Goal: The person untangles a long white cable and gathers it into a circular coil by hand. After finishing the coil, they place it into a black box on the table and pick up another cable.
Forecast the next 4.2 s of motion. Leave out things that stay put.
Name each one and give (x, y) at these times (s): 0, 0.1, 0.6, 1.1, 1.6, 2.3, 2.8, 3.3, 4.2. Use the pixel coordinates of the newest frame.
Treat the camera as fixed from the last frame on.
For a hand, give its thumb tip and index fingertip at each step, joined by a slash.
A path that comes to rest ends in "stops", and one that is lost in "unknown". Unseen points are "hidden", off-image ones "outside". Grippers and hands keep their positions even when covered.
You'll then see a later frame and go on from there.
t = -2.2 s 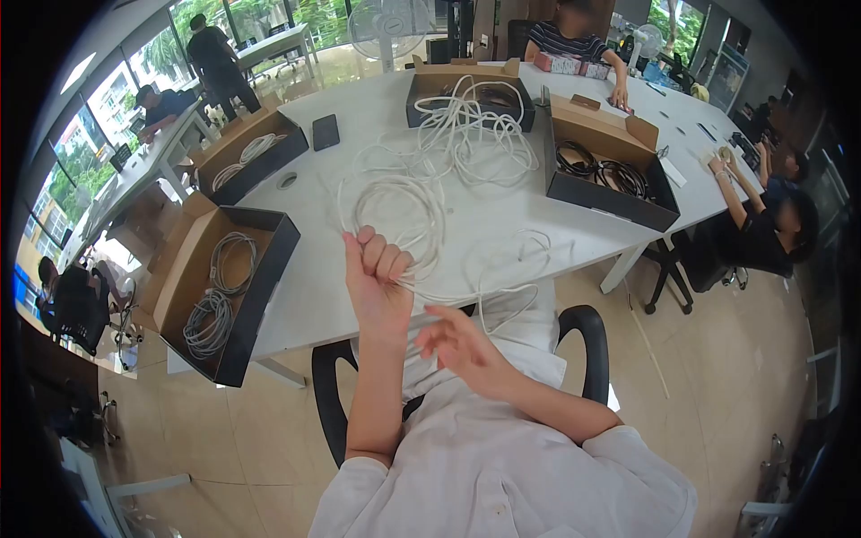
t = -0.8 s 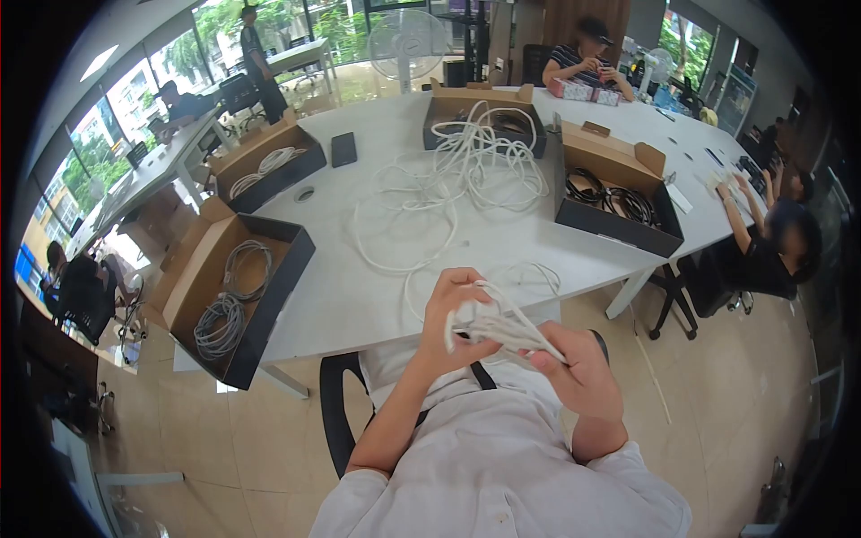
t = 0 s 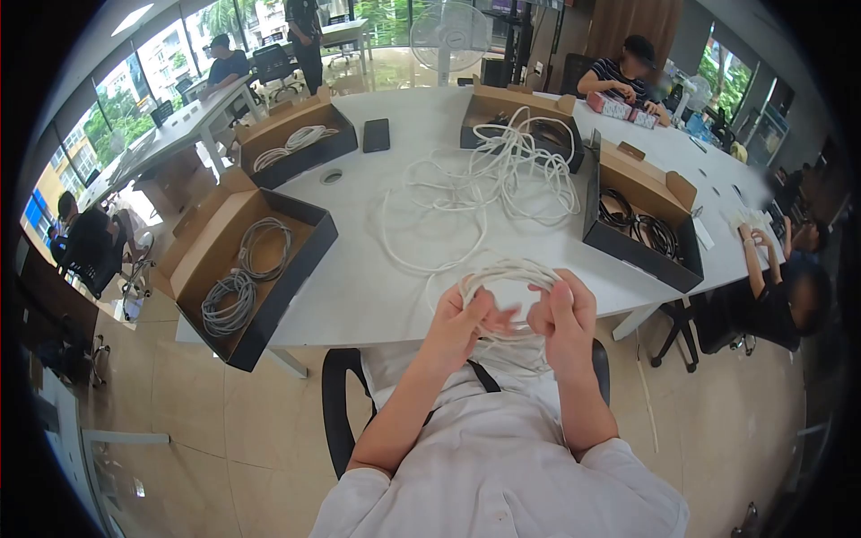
coiled white cable: (509, 299) (500, 284) (425, 218) (425, 213) (436, 205) (375, 220) (380, 249) (386, 270) (384, 258)
left hand: (486, 294)/(493, 298) (468, 288)/(481, 299) (379, 226)/(394, 256) (382, 203)/(387, 233) (394, 195)/(396, 222) (338, 226)/(343, 250) (345, 256)/(359, 282) (356, 286)/(378, 318) (370, 284)/(383, 315)
right hand: (562, 278)/(532, 292) (549, 274)/(525, 279) (509, 323)/(508, 288) (564, 284)/(559, 304) (584, 305)/(565, 326) (557, 181)/(570, 170) (448, 285)/(439, 265) (421, 286)/(423, 268) (407, 267)/(403, 259)

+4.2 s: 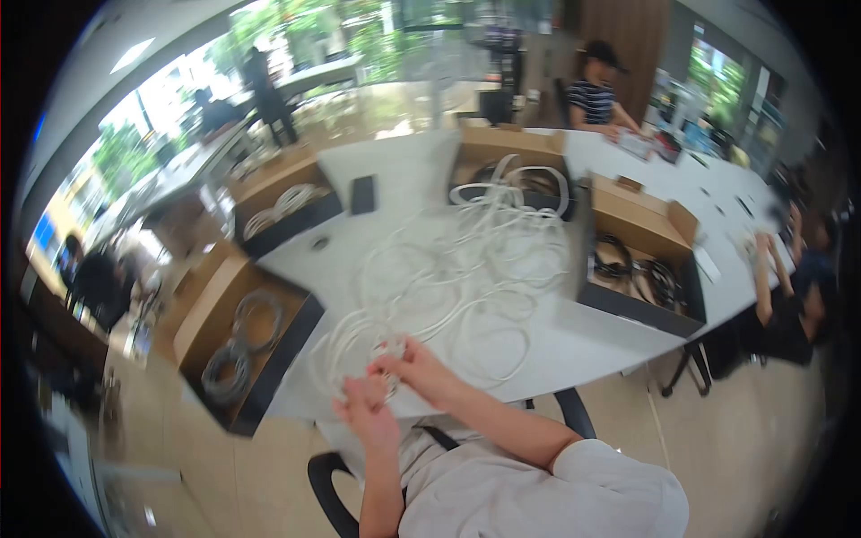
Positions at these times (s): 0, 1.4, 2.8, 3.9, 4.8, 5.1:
coiled white cable: (358, 352) (526, 357) (473, 360) (502, 337) (517, 396) (500, 389)
left hand: (344, 381)/(359, 407) (484, 333)/(484, 361) (415, 353)/(424, 382) (467, 324)/(473, 349) (475, 345)/(476, 378) (455, 339)/(456, 371)
right hand: (381, 360)/(379, 350) (563, 396)/(579, 390) (460, 417)/(473, 401) (522, 341)/(536, 318) (529, 344)/(512, 333) (505, 373)/(500, 352)

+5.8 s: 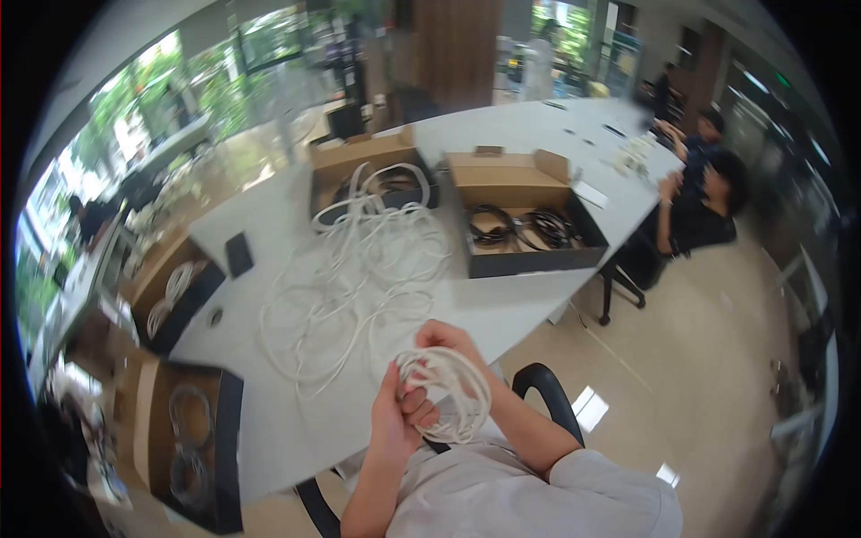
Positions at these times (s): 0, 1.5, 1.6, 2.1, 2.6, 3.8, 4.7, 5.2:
coiled white cable: (444, 393) (551, 403) (545, 404) (512, 379) (493, 414) (468, 431) (537, 492) (526, 455)
left hand: (387, 363)/(405, 387) (526, 384)/(517, 402) (520, 377)/(512, 397) (460, 362)/(473, 376) (452, 381)/(456, 407) (435, 396)/(427, 423) (512, 452)/(491, 463) (501, 413)/(484, 430)
right hand: (413, 362)/(420, 354) (526, 372)/(515, 356) (522, 370)/(513, 362) (494, 372)/(489, 361) (477, 380)/(475, 370) (493, 370)/(452, 398) (569, 470)/(529, 472) (557, 437)/(511, 429)

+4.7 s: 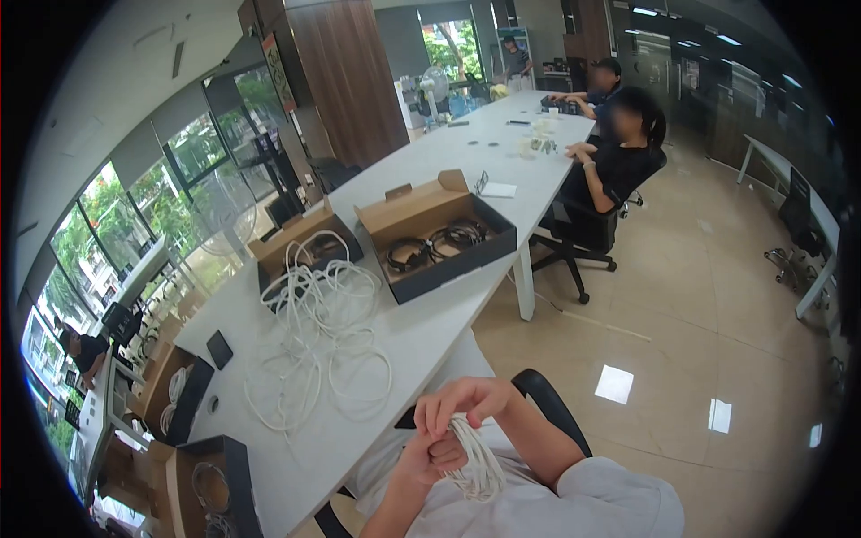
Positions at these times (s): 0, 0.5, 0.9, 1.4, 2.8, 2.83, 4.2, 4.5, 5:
coiled white cable: (471, 457) (454, 436) (454, 427) (427, 401) (469, 395) (471, 394) (444, 394) (425, 388) (381, 402)
left hand: (435, 426)/(429, 443) (422, 397)/(416, 416) (419, 389)/(418, 405) (377, 388)/(396, 405) (441, 398)/(454, 390) (441, 398)/(454, 390) (438, 400)/(441, 391) (425, 413)/(421, 392) (393, 437)/(382, 417)
right hand: (479, 425)/(443, 436) (464, 400)/(417, 402) (450, 395)/(409, 391) (377, 388)/(371, 376) (433, 364)/(432, 360) (435, 363)/(432, 360) (419, 352)/(400, 336) (399, 381)/(378, 365) (364, 403)/(346, 380)

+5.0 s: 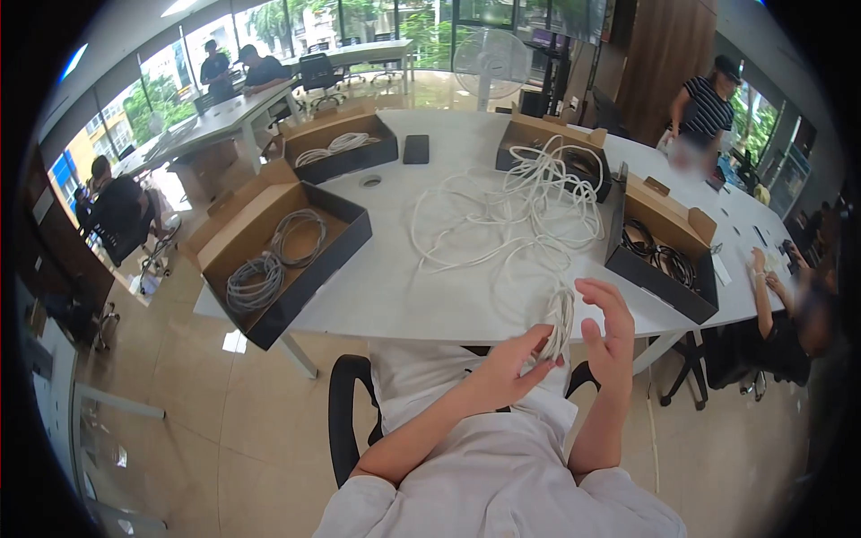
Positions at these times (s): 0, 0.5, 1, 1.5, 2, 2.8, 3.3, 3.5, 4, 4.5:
coiled white cable: (557, 325) (426, 254) (331, 149) (360, 138) stops
tangled white cable: (527, 208) (527, 208) (527, 208) (527, 208) (527, 208) (546, 208) (554, 173) (542, 164) (492, 150) (505, 206)
left hand: (548, 364)/(561, 340) (446, 289)/(456, 259) (351, 150)/(354, 138) (387, 130)/(382, 111) (468, 110)/(473, 91) (558, 142)/(560, 127) (526, 81)/(535, 66) (477, 73)/(493, 56) (346, 59)/(342, 65) (334, 76)/(343, 93)
right hand: (583, 319)/(584, 287) (504, 292)/(500, 278) (443, 326)/(434, 309) (440, 310)/(432, 294) (460, 304)/(451, 295) (502, 329)/(493, 317) (599, 287)/(595, 273) (593, 264)/(592, 248) (590, 191)/(586, 189) (558, 205)/(554, 203)

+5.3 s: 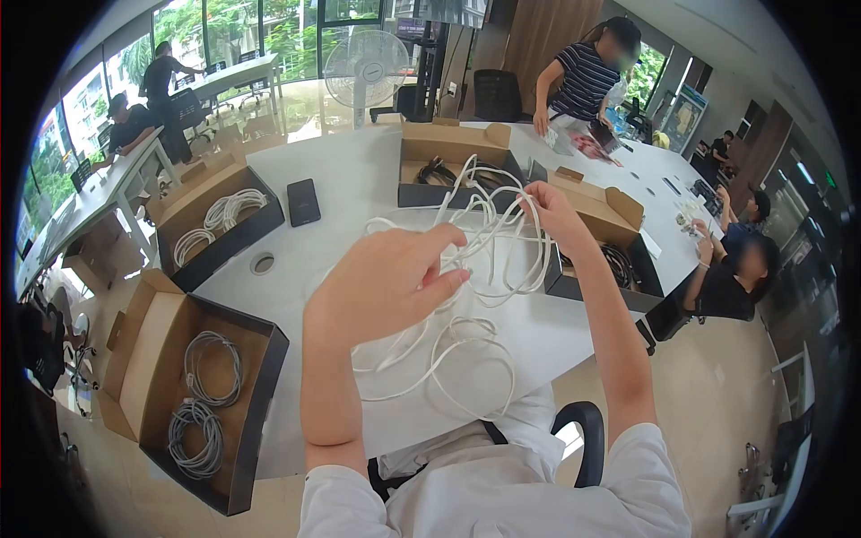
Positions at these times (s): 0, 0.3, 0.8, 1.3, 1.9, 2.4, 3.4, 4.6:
tangled white cable: (471, 262) (475, 252) (475, 255) (457, 262) (503, 284) (511, 281) (509, 276) (501, 297)
left hand: (460, 280)/(455, 249) (449, 259)/(436, 229) (431, 213)/(424, 223) (312, 162)/(320, 163) (506, 250)/(502, 172) (547, 293)/(558, 283) (544, 313)/(557, 275) (507, 289)/(535, 249)
right hand: (518, 200)/(518, 201) (535, 179)/(535, 178) (581, 170)/(574, 177) (602, 210)/(601, 215) (603, 244)/(600, 239) (682, 253)/(681, 245) (605, 280)/(583, 291) (650, 270)/(638, 295)

